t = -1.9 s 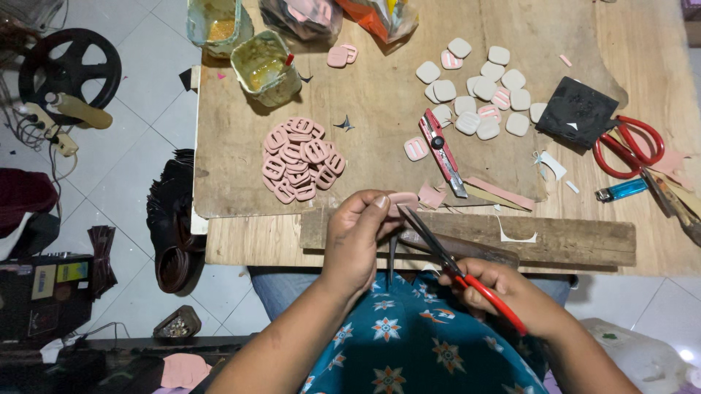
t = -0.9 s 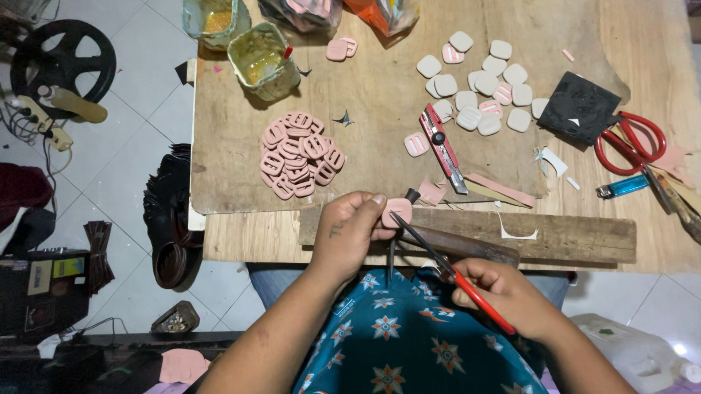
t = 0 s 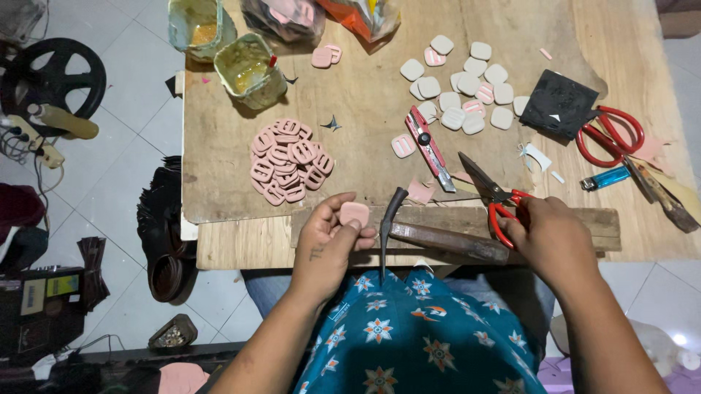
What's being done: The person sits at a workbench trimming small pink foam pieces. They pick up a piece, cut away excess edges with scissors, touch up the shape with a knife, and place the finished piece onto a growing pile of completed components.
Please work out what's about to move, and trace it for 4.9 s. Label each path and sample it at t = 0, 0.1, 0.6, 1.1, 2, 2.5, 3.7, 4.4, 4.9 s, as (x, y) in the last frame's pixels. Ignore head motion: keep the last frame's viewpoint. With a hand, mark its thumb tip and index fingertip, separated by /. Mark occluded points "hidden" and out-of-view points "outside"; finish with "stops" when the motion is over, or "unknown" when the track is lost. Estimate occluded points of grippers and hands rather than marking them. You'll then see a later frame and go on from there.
wooden-handled hammer: (429, 238) (429, 238) (426, 235) (440, 269) (450, 273) (477, 238) (454, 278) (463, 223) (423, 242)
pink foam buckle piece: (354, 214) (353, 213) (360, 206) (391, 211) (405, 243) (416, 224) (407, 243) (389, 222) (389, 220)
left hand: (353, 222)/(353, 201) (354, 219)/(348, 203) (351, 213)/(351, 191) (383, 220)/(384, 207) (392, 241)/(396, 233) (408, 239)/(402, 230) (392, 242)/(399, 239) (388, 247)/(390, 236) (383, 240)/(382, 231)
right hand: (505, 221)/(524, 215) (504, 218)/(522, 207) (439, 257)/(444, 226) (431, 268)/(424, 242) (422, 279)/(430, 260) (432, 245)/(442, 227) (415, 281)/(433, 267) (458, 246)/(473, 225) (418, 259)/(407, 231)

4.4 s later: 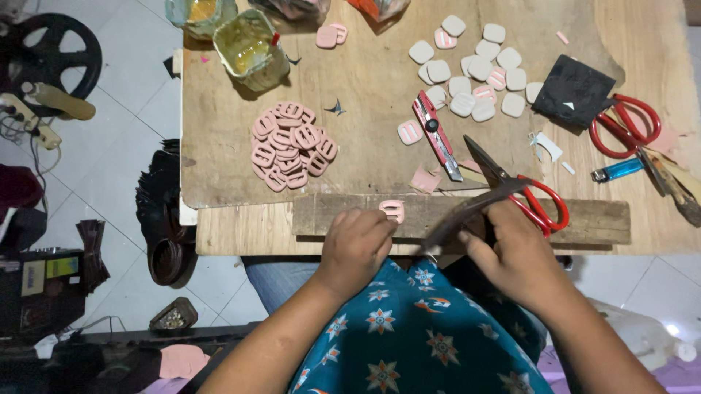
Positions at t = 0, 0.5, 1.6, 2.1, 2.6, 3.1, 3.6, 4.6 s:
wooden-handled hammer: (469, 213) (427, 232) (452, 224) (453, 224) (456, 227) (454, 221) (431, 219) (481, 249)
pink foam buckle piece: (392, 211) (392, 209) (406, 235) (406, 232) (398, 214) (396, 211) (392, 209) (383, 203)
left hand: (391, 236)/(394, 225) (386, 229)/(386, 221) (390, 247)/(392, 218) (382, 226)/(383, 212) (389, 230)/(394, 214) (399, 233)/(396, 217) (398, 232)/(397, 222) (379, 204)/(386, 196)
right hand: (463, 237)/(479, 216) (421, 250)/(411, 221) (439, 240)/(437, 227) (437, 239)/(436, 223) (440, 241)/(440, 220) (440, 239)/(437, 228) (425, 237)/(419, 208) (454, 260)/(452, 234)

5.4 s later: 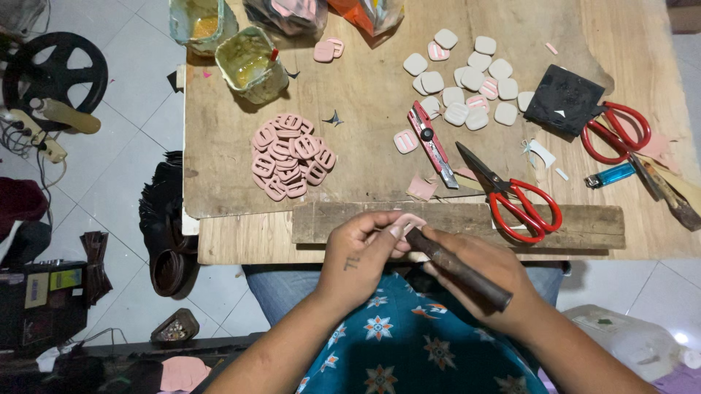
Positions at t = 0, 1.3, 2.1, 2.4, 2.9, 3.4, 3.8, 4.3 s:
wooden-handled hammer: (457, 268) (457, 265) (444, 282) (451, 268) (437, 281) (461, 219) (430, 234) (440, 227)
pink foam buckle piece: (409, 225) (398, 234) (397, 243) (400, 238) (410, 240) (396, 220) stops
left hand: (398, 229)/(408, 220) (395, 239)/(403, 224) (396, 250)/(404, 240) (389, 241)/(402, 228) (397, 247)/(412, 233) (385, 240)/(388, 229) stops
right hand: (429, 271)/(426, 235) (431, 274)/(430, 241) (418, 279)/(417, 254) (422, 274)/(424, 248) (423, 289)/(420, 248) (452, 245)/(466, 232) (426, 249)/(416, 213) (437, 248)/(428, 215)

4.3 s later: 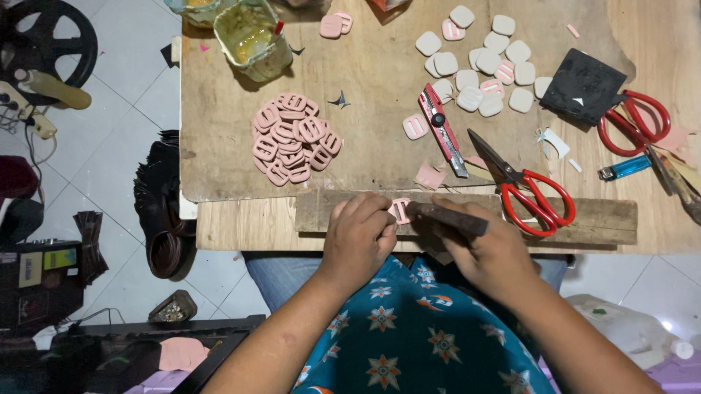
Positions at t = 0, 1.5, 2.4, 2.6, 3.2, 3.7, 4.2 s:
wooden-handled hammer: (447, 218) (449, 226) (442, 198) (456, 209) (481, 256) (447, 274) (456, 221)
left hand: (392, 230)/(390, 223) (390, 231)/(397, 220) (400, 230)/(397, 220) (397, 222)/(398, 204) (405, 230)/(411, 221) (399, 225)/(402, 217) (390, 231)/(393, 220)
right hand: (443, 239)/(435, 205) (441, 246)/(434, 212) (429, 213)/(425, 187) (459, 226)/(456, 190) (448, 264)/(448, 241) (433, 282)/(429, 247) (448, 238)/(441, 212)

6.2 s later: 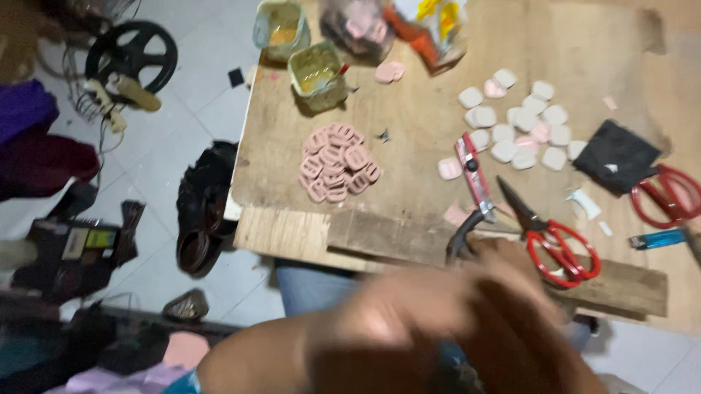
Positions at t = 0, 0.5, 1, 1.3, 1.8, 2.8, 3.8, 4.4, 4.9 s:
red-handled scissors: (542, 231) (542, 231) (542, 231) (542, 231) (542, 231) (542, 224) (535, 229) (552, 224) (520, 253)
pink buckle piece with white backing: (449, 167) (449, 167) (449, 167) (451, 168) (441, 176) (423, 191) (488, 146) stops
plain pink foam square: (384, 73) (384, 73) (384, 73) (384, 73) (384, 73) (384, 73) hidden (415, 192) (440, 237)
right hand: (466, 267)/(470, 237) (468, 269)/(472, 238) (466, 269)/(472, 245) (461, 270)/(466, 241) (455, 273)/(460, 245) (542, 246)/(560, 225) (528, 255)/(549, 244) (544, 247)/(562, 230) (478, 288)/(481, 260)

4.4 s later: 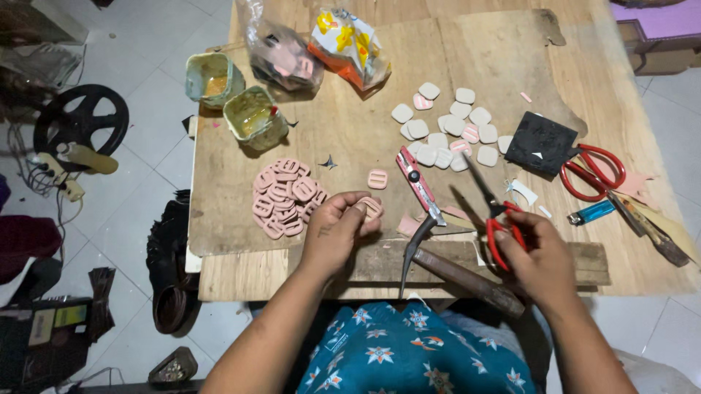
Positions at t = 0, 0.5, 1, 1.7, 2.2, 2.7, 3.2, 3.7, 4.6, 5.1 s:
red-handled scissors: (498, 214) (465, 251) (457, 245) (432, 299) (439, 297) (434, 297) (434, 298) (433, 298) (433, 298) (441, 299)
plain pink foam square: (369, 208) (391, 249) (414, 277) (377, 230) (377, 235) (375, 239) (371, 229) (376, 237) (379, 238) (372, 226)
left hand: (362, 208)/(369, 200) (379, 250)/(387, 238) (401, 269)/(410, 259) (367, 232)/(368, 223) (365, 232)/(373, 223) (365, 235)/(372, 227) (363, 235)/(368, 218) (363, 228)/(369, 231) (363, 231)/(375, 241) (366, 235)/(362, 222)
right hand: (500, 236)/(513, 216) (442, 289)/(441, 261) (431, 279)/(435, 251) (448, 326)/(428, 309) (451, 316)/(430, 305) (441, 320)/(436, 309) (439, 323)/(434, 303) (442, 324)/(434, 307) (442, 320)/(434, 314) (448, 325)/(441, 312)

